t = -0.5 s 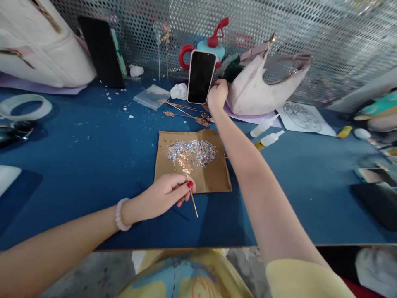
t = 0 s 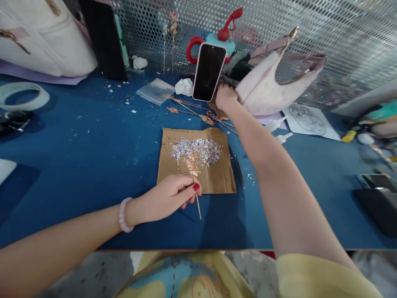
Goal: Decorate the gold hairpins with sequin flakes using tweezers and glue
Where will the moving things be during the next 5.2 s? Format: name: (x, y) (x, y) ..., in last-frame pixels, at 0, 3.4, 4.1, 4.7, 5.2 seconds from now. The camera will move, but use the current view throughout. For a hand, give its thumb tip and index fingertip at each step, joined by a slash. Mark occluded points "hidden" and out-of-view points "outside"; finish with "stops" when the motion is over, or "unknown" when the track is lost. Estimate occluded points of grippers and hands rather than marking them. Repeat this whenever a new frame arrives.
right hand: (219, 94)/(221, 88) (221, 93)/(221, 87) (239, 137)/(231, 136) (241, 137)/(232, 134) (236, 140)/(232, 142)

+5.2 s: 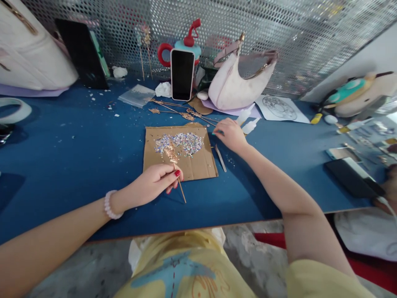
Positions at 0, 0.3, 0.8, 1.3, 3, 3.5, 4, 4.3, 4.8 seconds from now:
right hand: (215, 131)/(213, 134) (217, 133)/(214, 137) (220, 129)/(215, 130) (205, 104)/(197, 106) unknown

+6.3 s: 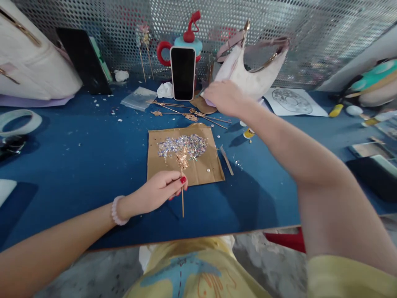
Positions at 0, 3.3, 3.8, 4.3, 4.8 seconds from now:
gold hairpin with ornate head: (182, 170) (185, 177) (184, 175) stops
right hand: (210, 101)/(208, 105) (201, 77)/(206, 80) (208, 138)/(204, 142) (213, 163)/(207, 164) (214, 165)/(210, 165)

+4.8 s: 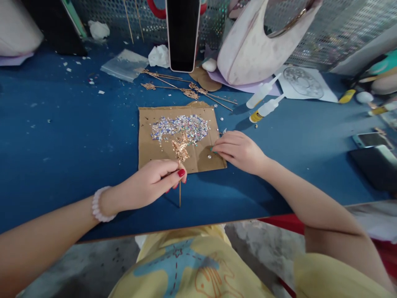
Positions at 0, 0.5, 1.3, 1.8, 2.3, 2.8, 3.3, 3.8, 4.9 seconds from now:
gold hairpin with ornate head: (180, 162) (180, 162) (179, 162) (180, 162) (179, 163) (180, 163) (180, 163) (180, 163) (190, 179)
metal tweezers: (225, 133) (225, 133) (233, 143) (233, 138) (248, 145) (240, 149) (238, 147) (237, 146) (247, 167)
small white flower sequin: (209, 156) (209, 156) (209, 156) (209, 156) (209, 156) (209, 156) (209, 156) (209, 156) (208, 167)
left hand: (184, 172)/(182, 185) (183, 172)/(182, 185) (183, 172)/(180, 185) (185, 172)/(180, 186) (184, 172)/(180, 186) (185, 171)/(181, 187) (185, 173)/(180, 187) (184, 174)/(181, 187) (190, 187)/(177, 205)
right hand: (217, 151)/(212, 151) (222, 152)/(217, 154) (235, 142)/(229, 137) (240, 137)/(226, 134) (231, 146)/(226, 143) (225, 154)/(224, 152) (225, 151)/(225, 150) (226, 150)/(225, 150) (226, 169)/(228, 166)

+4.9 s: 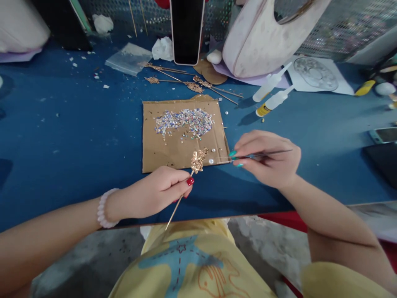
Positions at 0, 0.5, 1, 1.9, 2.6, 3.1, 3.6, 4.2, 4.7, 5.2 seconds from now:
metal tweezers: (253, 156) (238, 170) (236, 172) (235, 171) (237, 171) (235, 169) (238, 167) (239, 170) (236, 173) (237, 174)
small white flower sequin: (212, 161) (199, 170) stops
right hand: (231, 162)/(232, 159) (217, 175)/(217, 172) (214, 177)/(214, 174) (214, 177)/(216, 171) (215, 175)/(217, 171) (216, 175)/(219, 170) (219, 172)/(219, 168) (220, 172)/(218, 171) (217, 177)/(218, 174) (216, 177)/(217, 174)

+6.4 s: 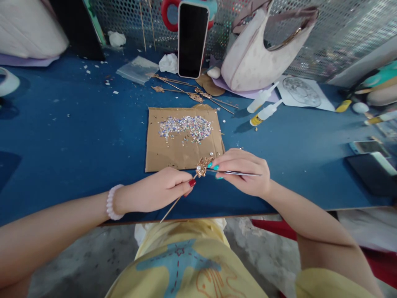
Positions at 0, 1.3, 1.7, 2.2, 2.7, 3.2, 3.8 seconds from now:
gold hairpin with ornate head: (197, 175) (197, 176) (187, 161) stops
metal tweezers: (234, 172) (238, 169) (257, 146) (253, 138) (241, 139) (235, 141) (228, 148)
left hand: (194, 183)/(181, 195) (194, 182)/(181, 196) (182, 171)/(174, 181) (179, 165)/(177, 162) (180, 166)/(182, 159) (181, 165)/(182, 159) (183, 162)/(184, 158)
right hand: (214, 176)/(216, 173) (219, 172)/(220, 169) (243, 149)/(243, 144) (242, 139)/(243, 135) (231, 142)/(235, 138) (225, 146)/(227, 142) (218, 150)/(217, 150)

